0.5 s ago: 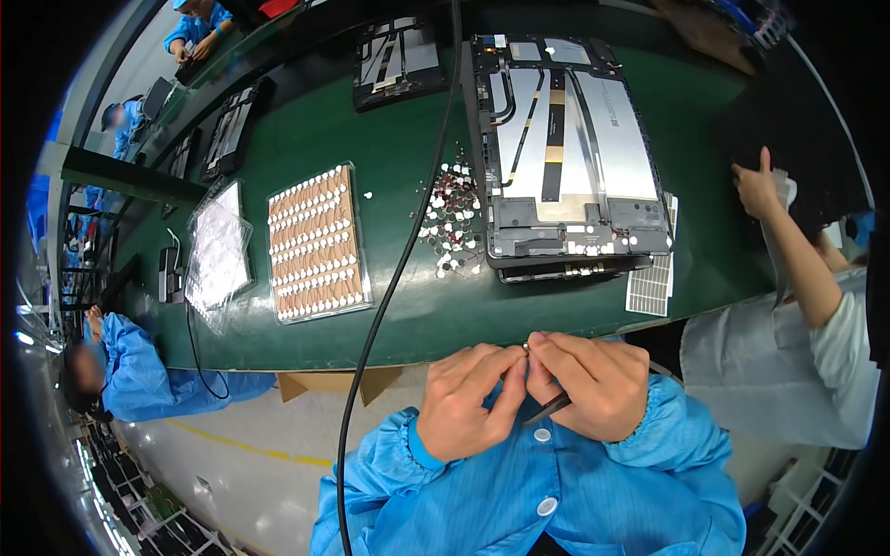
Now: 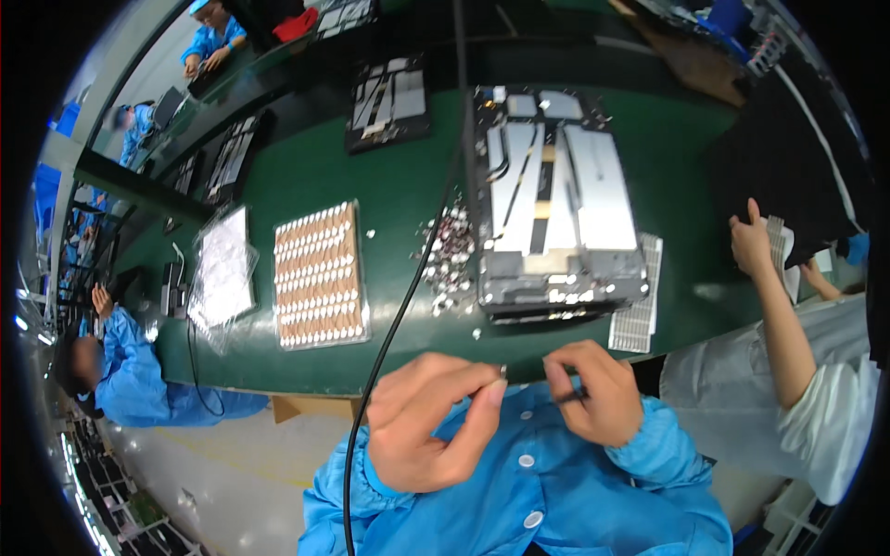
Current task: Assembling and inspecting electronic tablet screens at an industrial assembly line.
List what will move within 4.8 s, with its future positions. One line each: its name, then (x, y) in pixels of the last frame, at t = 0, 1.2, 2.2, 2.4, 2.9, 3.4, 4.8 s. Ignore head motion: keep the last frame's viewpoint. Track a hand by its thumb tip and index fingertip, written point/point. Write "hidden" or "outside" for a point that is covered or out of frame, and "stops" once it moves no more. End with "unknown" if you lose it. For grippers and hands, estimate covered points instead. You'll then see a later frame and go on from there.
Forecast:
black tweezers: (572, 396) (608, 110) (590, 106) (665, 217) (645, 250) (734, 173) (698, 266)
tablet screen assembly with silver back: (553, 192) (553, 192) (553, 192) (553, 192) (550, 198) (627, 131) (535, 86)
left hand: (493, 379)/(496, 365) (575, 141)/(577, 136) (565, 155)/(567, 130) (513, 269)/(477, 209) (539, 284)/(488, 229) (602, 292)/(563, 210) (648, 311)/(639, 275)
right hand: (557, 362)/(560, 359) (591, 138)/(599, 128) (586, 140)/(599, 118) (631, 207)/(628, 191) (621, 234)/(618, 211) (701, 159)/(682, 151) (682, 252)/(679, 252)

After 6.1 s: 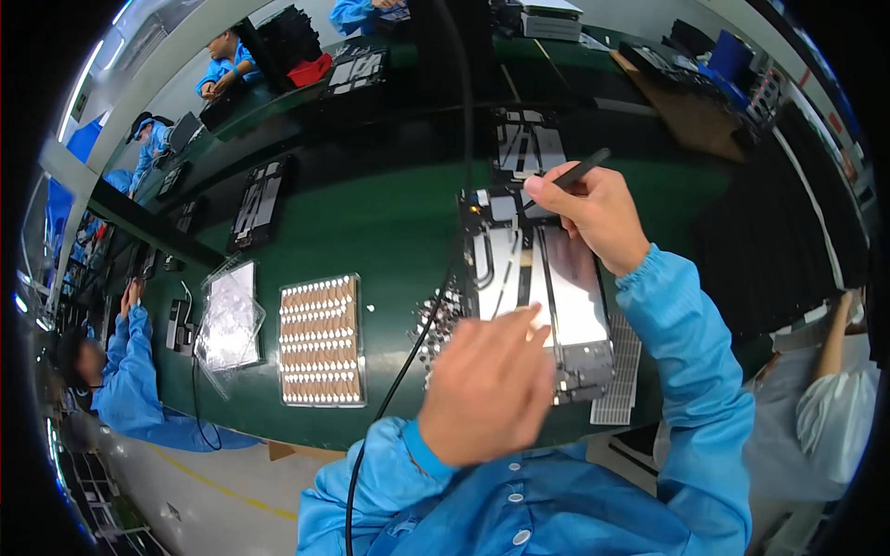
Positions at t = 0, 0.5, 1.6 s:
black tweezers: (573, 174) (540, 158) (674, 307)
left hand: (545, 373)/(553, 338) (495, 293)/(500, 264) (643, 426)/(650, 388)
right hand: (532, 185)/(541, 198) (497, 172)/(511, 181) (652, 307)/(652, 304)

